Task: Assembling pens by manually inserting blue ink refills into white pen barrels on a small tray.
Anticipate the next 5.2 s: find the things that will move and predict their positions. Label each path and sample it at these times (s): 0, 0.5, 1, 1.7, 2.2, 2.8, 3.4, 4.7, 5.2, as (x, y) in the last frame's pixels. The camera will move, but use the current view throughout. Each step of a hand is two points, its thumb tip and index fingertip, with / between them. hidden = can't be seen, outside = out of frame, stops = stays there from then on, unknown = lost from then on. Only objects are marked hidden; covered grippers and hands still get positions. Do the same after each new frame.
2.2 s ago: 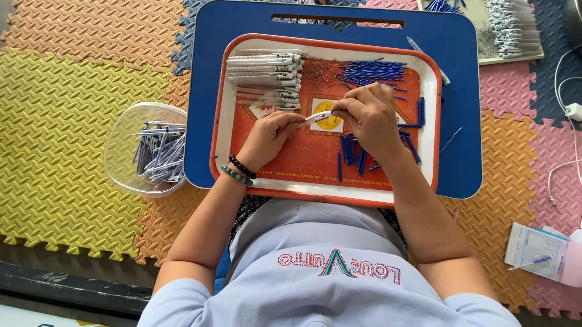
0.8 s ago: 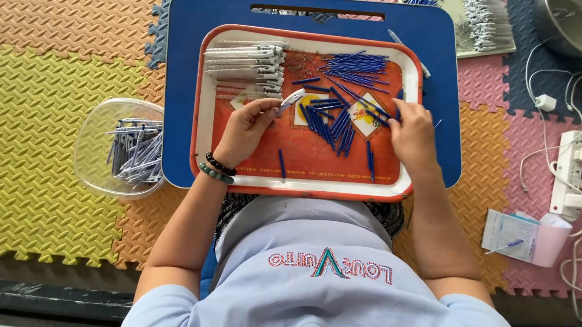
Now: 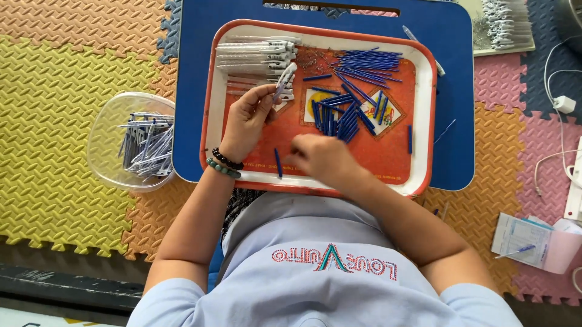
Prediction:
white pen barrel: (283, 84) (292, 93) (303, 103) (306, 111) (306, 113) (306, 114) (291, 102) hidden hidden
white pen barrel: hidden hidden hidden hidden hidden hidden hidden (279, 102) (309, 102)
short blue tube: hidden (319, 92) (333, 93) (331, 100) (326, 105) (326, 105) hidden hidden hidden
left hand: (270, 97)/(278, 89) (280, 106)/(286, 97) (287, 116)/(293, 107) (288, 118)/(296, 111) (291, 119)/(297, 114) (291, 123)/(298, 118) (281, 112)/(285, 104) (271, 105)/(270, 99) (298, 112)/(303, 103)
right hand: (288, 159)/(294, 152) (328, 99)/(324, 93) (338, 94)/(339, 91) (332, 95)/(332, 92) (326, 103)/(326, 99) (326, 104)/(325, 100) (333, 93)/(328, 88) (338, 85)/(342, 81) (334, 91)/(333, 92)

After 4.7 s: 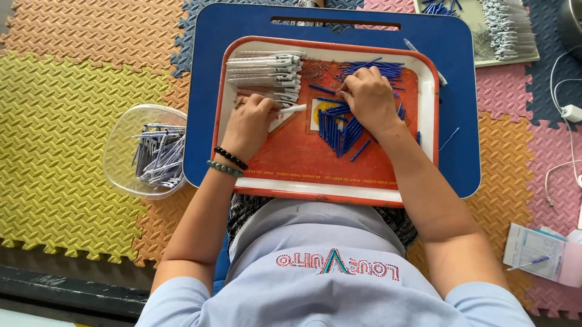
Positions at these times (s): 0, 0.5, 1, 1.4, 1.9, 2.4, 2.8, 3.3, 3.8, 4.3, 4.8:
white pen barrel: (286, 111) (314, 110) (316, 114) (315, 112) (309, 103) (311, 107) (313, 111) (310, 104) (302, 96) (309, 105) (312, 110)
thin blue ink refill: hidden hidden hidden hidden (368, 100) (349, 99) (347, 100) (335, 88) hidden hidden hidden
left hand: (278, 113)/(277, 108) (304, 119)/(308, 111) (305, 123)/(310, 115) (303, 121)/(308, 115) (298, 114)/(303, 107) (299, 116)/(304, 109) (301, 118)/(306, 112) (295, 113)/(303, 105) (293, 110)/(298, 103) (297, 114)/(302, 109) (299, 117)/(305, 111)
right hand: (343, 94)/(346, 90) (338, 99)/(338, 100) (338, 103)/(336, 100) (333, 105)/(333, 93) (369, 100)/(371, 97) (348, 97)/(347, 99) (349, 97)/(351, 97) (346, 87)/(344, 76) (339, 95)/(341, 96) (355, 90)/(351, 92) (350, 93)/(347, 88)

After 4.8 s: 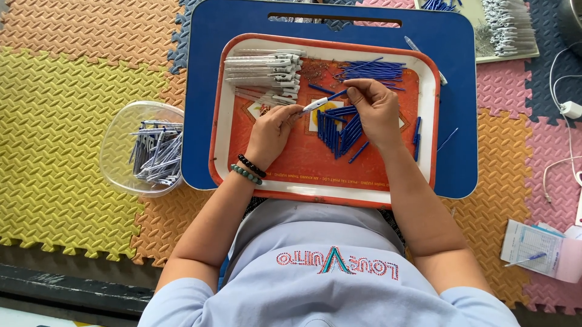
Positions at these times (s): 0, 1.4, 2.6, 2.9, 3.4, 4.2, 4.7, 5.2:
white pen barrel: hidden hidden (267, 100) (273, 102) (309, 103) (314, 110) (302, 101) (307, 103)
thin blue ink refill: hidden hidden hidden hidden hidden hidden (372, 101) (360, 92)
short blue tube: (337, 94) (331, 106) hidden hidden hidden hidden hidden hidden
left hand: (296, 115)/(302, 108) (301, 117)/(306, 112) (204, 100)/(206, 91) (269, 107)/(273, 101) (306, 108)/(307, 98) (307, 115)/(309, 105) (297, 107)/(300, 95) (299, 111)/(302, 100)
right hand: (348, 90)/(344, 85) (331, 102)/(329, 97) (337, 84)/(341, 82) (341, 86)/(343, 81) (342, 92)/(339, 92) (329, 104)/(329, 99) (382, 101)/(384, 97) (365, 91)/(364, 93)

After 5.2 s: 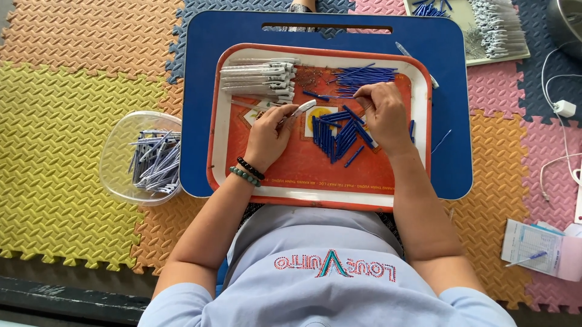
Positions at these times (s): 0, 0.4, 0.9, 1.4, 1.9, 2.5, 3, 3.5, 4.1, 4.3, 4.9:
white pen barrel: (300, 110) (301, 110) (310, 117) (302, 108) (306, 114) (309, 116) (311, 119) (311, 119) (312, 120) (310, 119) (152, 115)
thin blue ink refill: (352, 97) (344, 102) (334, 107) hidden hidden hidden hidden hidden hidden hidden hidden
short blue tube: hidden hidden hidden (330, 116) (334, 106) (337, 105) (333, 110) (329, 114) (330, 114) (328, 113) hidden
left hand: (293, 117)/(296, 107) (295, 118)/(298, 107) (301, 124)/(306, 113) (296, 119)/(299, 106) (298, 122)/(303, 113) (300, 123)/(304, 115) (301, 126)/(305, 118) (300, 126)/(304, 120) (301, 128)/(305, 121) (301, 126)/(303, 119) (148, 128)/(145, 123)
right hand: (357, 96)/(356, 99) (354, 98)/(353, 102) (339, 101)/(338, 100) (332, 121)/(333, 115) (340, 107)/(336, 104) (340, 104)/(345, 93) (334, 109)/(335, 102) (329, 115)/(329, 109) (329, 115)/(329, 110) (329, 112)/(327, 108) (339, 93)/(339, 91)

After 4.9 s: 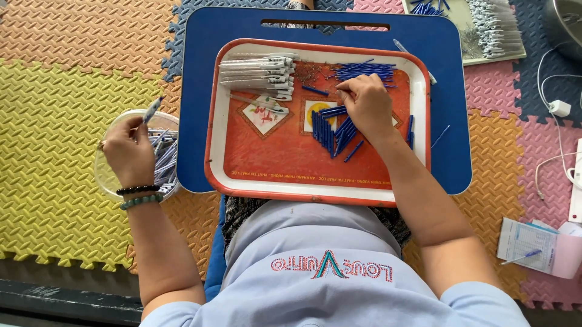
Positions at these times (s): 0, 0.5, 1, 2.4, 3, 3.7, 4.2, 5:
white pen barrel: (258, 104) (264, 105) (304, 106) (304, 111) (303, 110) (307, 115) (298, 104) (300, 121)
thin blue ink refill: hidden hidden hidden (360, 99) (342, 101) (342, 98) hidden hidden
left hand: (145, 126)/(142, 121) (263, 109)/(263, 102) (296, 113)/(298, 108) (294, 117)/(300, 111) (292, 115)/(296, 110) (298, 119)/(303, 114) (291, 112)/(295, 106) (300, 121)/(302, 115)
right hand: (338, 91)/(339, 90) (334, 95)/(336, 94) (331, 100)/(330, 99) (359, 96)/(359, 94) (343, 98)/(342, 101) (344, 96)/(344, 77) (348, 109)/(350, 102) (331, 103)/(329, 99)

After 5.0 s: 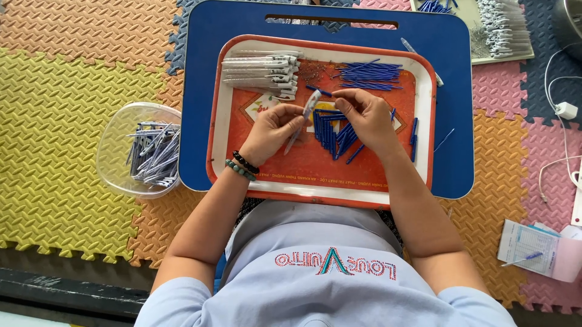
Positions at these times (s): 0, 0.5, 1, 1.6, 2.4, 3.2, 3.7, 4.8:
white pen barrel: (304, 118) (309, 131) (293, 125) (287, 125) (290, 121) (309, 115) (305, 115) (312, 122)
thin blue ink refill: hidden (336, 103) (365, 87) (363, 91) (362, 89) hidden hidden hidden
left hand: (303, 118)/(305, 112) (311, 130)/(314, 120) (295, 117)/(298, 112) (293, 114)/(293, 110) (295, 110)/(293, 97) (305, 121)/(308, 113) (302, 118)/(305, 111) (309, 126)/(313, 119)
right hand: (335, 100)/(333, 96) (349, 88)/(346, 91) (398, 70)/(392, 72) (394, 72)/(388, 74) (393, 73)/(388, 72) (345, 98)/(341, 92) (346, 104)/(345, 97) (341, 98)/(345, 87)

